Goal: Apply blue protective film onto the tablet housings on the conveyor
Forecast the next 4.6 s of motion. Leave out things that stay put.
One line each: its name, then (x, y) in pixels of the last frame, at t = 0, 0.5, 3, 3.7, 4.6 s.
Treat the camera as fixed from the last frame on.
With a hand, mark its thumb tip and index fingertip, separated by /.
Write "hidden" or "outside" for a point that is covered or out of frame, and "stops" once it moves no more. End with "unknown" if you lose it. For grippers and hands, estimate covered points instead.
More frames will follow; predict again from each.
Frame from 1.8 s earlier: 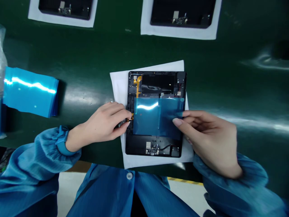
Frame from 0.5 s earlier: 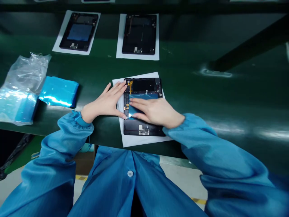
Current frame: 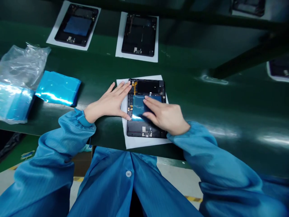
black tablet housing on white paper: (140, 35) (140, 35) hidden (142, 100) (146, 100)
blue protective film: (147, 108) (148, 108) (168, 33) stops
right hand: (141, 117)/(142, 104) (154, 130)/(154, 117) (151, 62)/(145, 67) (159, 106)/(158, 107) (115, 140)/(115, 118)

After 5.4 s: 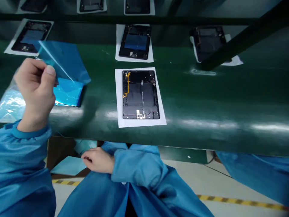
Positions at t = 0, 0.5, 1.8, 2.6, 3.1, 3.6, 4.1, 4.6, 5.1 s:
blue protective film: (65, 62) (83, 79) (138, 113) (147, 102) (149, 103) stops
pale blue backing sheet: (69, 165) (82, 146) hidden hidden hidden hidden hidden hidden hidden
left hand: (49, 66)/(52, 73) (69, 87)/(66, 89) (119, 107)/(116, 102) (124, 116)/(122, 118) stops
right hand: (78, 160)/(82, 159) (74, 149)/(79, 146) (150, 110)/(152, 112) (152, 99)/(159, 100) (154, 101)/(159, 101) stops

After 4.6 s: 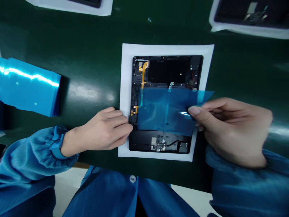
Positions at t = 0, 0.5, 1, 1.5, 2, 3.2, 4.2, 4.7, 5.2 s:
black tablet housing on white paper: (164, 104) (164, 104) (164, 104) (164, 104) (164, 104) (164, 104) (164, 104) (164, 104) (155, 99)
blue protective film: (170, 110) (169, 110) (167, 110) (168, 110) (172, 109) hidden (163, 116) (176, 127) (162, 106)
left hand: (129, 131)/(127, 132) (129, 131)/(126, 131) (129, 131)/(127, 131) (129, 131)/(127, 131) (129, 131)/(128, 131) (135, 114)/(127, 61) (137, 113)/(128, 61) (131, 108)/(126, 60) (154, 42)/(151, 36)
right hand: (183, 109)/(192, 109) (185, 108)/(192, 108) (184, 108)/(190, 108) (183, 108)/(188, 108) (184, 107)/(190, 102) (143, 118)/(137, 102) (168, 119)/(167, 100) (156, 115)/(163, 88) (181, 106)/(183, 91)

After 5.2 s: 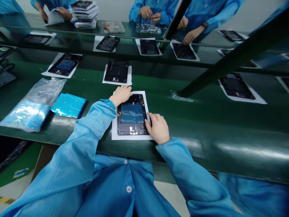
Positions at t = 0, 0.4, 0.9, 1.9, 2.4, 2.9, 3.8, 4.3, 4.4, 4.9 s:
black tablet housing on white paper: (132, 115) (132, 104) (154, 73) (126, 74) stops
black tablet housing on white paper: (116, 71) (116, 71) (110, 70) (124, 115) (133, 120) stops
blue protective film: (132, 113) (132, 105) (154, 74) (126, 74) stops
blue protective film: hidden hidden hidden hidden (73, 105) (108, 126) (83, 83) (99, 106) (100, 107) (124, 114)
left hand: (130, 94)/(130, 92) (128, 81)/(127, 83) (101, 75)/(98, 75) (104, 121)/(102, 116) (78, 105)/(74, 109) (114, 133)/(110, 139) (73, 87)/(70, 93) (87, 109)/(84, 114) (89, 111)/(86, 115) (115, 122)/(111, 128)
right hand: (146, 119)/(147, 114) (146, 113)/(146, 118) (165, 76)/(164, 81) (138, 117)/(136, 112) (147, 127)/(147, 120) (104, 139)/(105, 123) (104, 156)/(106, 158) unknown

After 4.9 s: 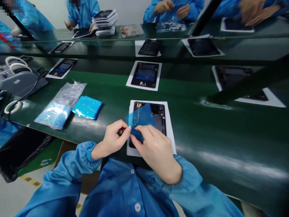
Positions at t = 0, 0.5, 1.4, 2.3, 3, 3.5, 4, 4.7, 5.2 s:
blue protective film: (140, 119) (133, 125) (157, 120) (158, 128) (158, 129) (157, 129) (155, 129) (154, 127) (152, 127)
left hand: (130, 127)/(126, 133) (130, 127)/(125, 118) (135, 148)/(132, 141) (137, 140)/(132, 144) (138, 140)/(132, 142) (137, 141)/(131, 142) (137, 141)/(131, 142) (137, 142)/(134, 141) (143, 124)/(148, 126)
right hand: (132, 130)/(136, 129) (147, 132)/(142, 129) (163, 119)/(170, 123) (161, 126)/(168, 129) (163, 128)/(166, 128) (162, 127)/(166, 129) (160, 127)/(165, 130) (161, 127)/(164, 125) (171, 120)/(172, 121)

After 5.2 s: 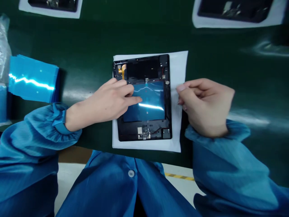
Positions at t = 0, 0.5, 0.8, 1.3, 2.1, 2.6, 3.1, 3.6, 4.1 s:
black tablet housing on white paper: (143, 98) (143, 98) (143, 98) (143, 98) (143, 98) (143, 98) (143, 98) (137, 98) (137, 97)
blue protective film: (144, 102) (144, 101) (141, 102) (141, 102) (142, 102) (143, 102) (138, 100) (136, 97) (137, 97)
left hand: (129, 100)/(138, 100) (137, 99)/(156, 95) (121, 99)/(124, 76) (120, 122)/(121, 72) (122, 121)/(123, 73) (119, 122)/(121, 71) (121, 100)/(121, 66) (130, 55)/(130, 56) (132, 43)/(133, 48)
right hand: (175, 87)/(176, 89) (174, 88)/(173, 92) (152, 107)/(138, 103) (138, 107)/(125, 101) (145, 115)/(134, 110) (169, 122)/(153, 117) (162, 117)/(152, 115) (163, 104)/(162, 93) (163, 104)/(179, 81)

